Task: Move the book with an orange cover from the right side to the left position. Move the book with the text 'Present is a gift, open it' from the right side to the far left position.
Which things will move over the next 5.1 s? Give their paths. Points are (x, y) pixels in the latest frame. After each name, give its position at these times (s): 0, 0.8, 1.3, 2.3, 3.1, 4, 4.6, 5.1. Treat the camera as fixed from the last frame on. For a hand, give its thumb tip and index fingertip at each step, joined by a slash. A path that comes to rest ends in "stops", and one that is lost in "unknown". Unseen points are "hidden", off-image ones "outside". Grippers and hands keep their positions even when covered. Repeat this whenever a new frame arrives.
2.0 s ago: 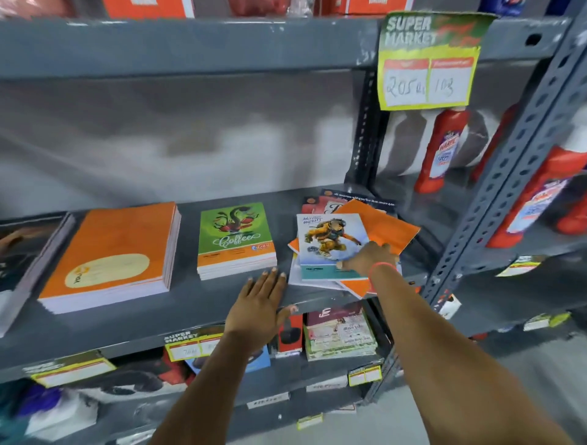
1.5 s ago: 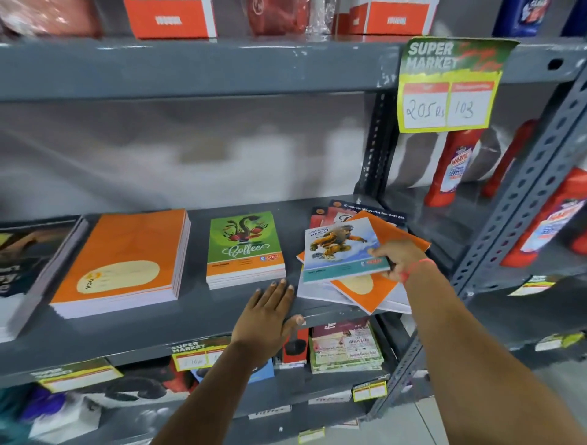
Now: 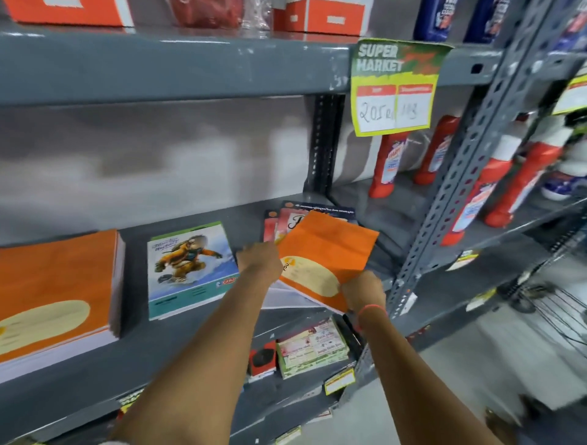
orange notebook with cream oval label: (323, 257) (199, 242) (3, 299) (34, 299) stops
'Present is a gift, open it' notebook: (310, 252) (310, 252) (310, 252) (310, 252) (321, 250) (26, 273) outside outside
left hand: (271, 259)/(266, 257) (144, 261)/(139, 263) outside (257, 275)/(251, 282) (280, 272)/(268, 269) outside outside outside
right hand: (352, 285)/(352, 283) (242, 259)/(246, 252) (84, 305)/(87, 304) (301, 261)/(303, 260) (358, 285)/(361, 280) (37, 332)/(56, 314) outside outside

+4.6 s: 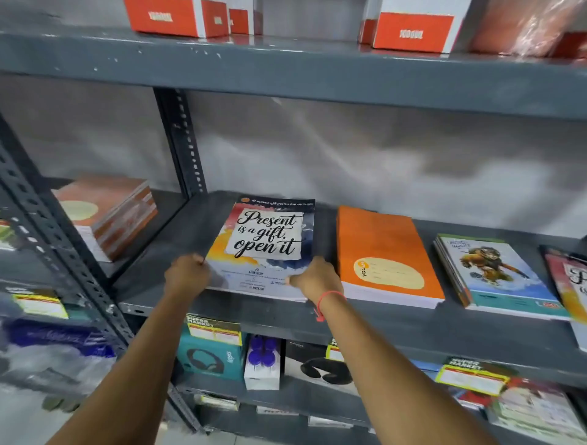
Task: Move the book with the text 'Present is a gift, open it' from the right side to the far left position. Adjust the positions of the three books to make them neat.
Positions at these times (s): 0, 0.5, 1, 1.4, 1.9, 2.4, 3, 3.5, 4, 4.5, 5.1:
'Present is a gift, open it' notebook: (264, 245) (260, 245) (273, 229) (273, 229) (273, 229) (273, 229) (273, 229) hidden hidden hidden hidden
'Present is a gift, open it' notebook: (573, 289) (573, 289) (573, 289) outside outside (583, 278) (303, 222) (270, 246) (266, 248) (264, 246) (262, 246)
left hand: (199, 265)/(203, 275) (242, 264)/(241, 245) (540, 305)/(533, 310) outside outside/(586, 339) (579, 306)/outside (248, 256)/(250, 247) (208, 268)/(199, 247) (209, 228)/(221, 231) (205, 230)/(223, 228) (203, 289)/(201, 265)
right hand: (287, 278)/(307, 266) (315, 257)/(328, 257) outside/(580, 298) outside outside outside (354, 271)/(355, 261) (306, 285)/(318, 277) (313, 239)/(286, 247) (306, 241)/(291, 244) (288, 300)/(308, 266)

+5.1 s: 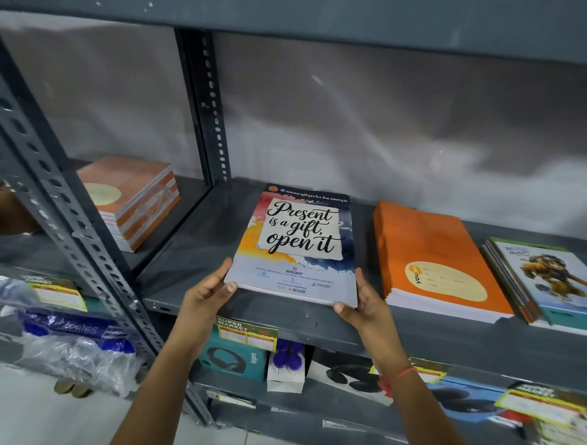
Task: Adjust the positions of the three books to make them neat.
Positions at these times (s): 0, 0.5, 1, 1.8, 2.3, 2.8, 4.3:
'Present is a gift, open it' notebook: (298, 242) (299, 241) (298, 236) (301, 231) stops
left hand: (236, 288)/(235, 262) (233, 287)/(233, 262) (234, 281)/(231, 257) (236, 273)/(230, 258) (235, 270)/(231, 257) (344, 284)/(336, 252) (396, 284)/(387, 274)
right hand: (332, 306)/(351, 268) (336, 306)/(352, 270) (335, 301)/(350, 271) (339, 293)/(352, 273) (342, 293)/(351, 276) (498, 300)/(503, 276) (502, 306)/(498, 290)

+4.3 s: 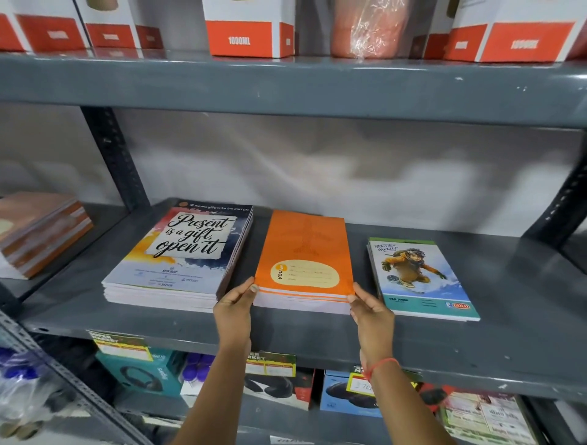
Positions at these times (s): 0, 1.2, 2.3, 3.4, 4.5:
left hand: (255, 287)/(252, 278) (254, 292)/(253, 279) (386, 297)/(375, 284) (387, 307)/(380, 292) (386, 307)/(379, 296)
right hand: (348, 297)/(353, 284) (348, 302)/(351, 286) (493, 307)/(492, 299) (470, 315)/(467, 296) (471, 326)/(470, 305)

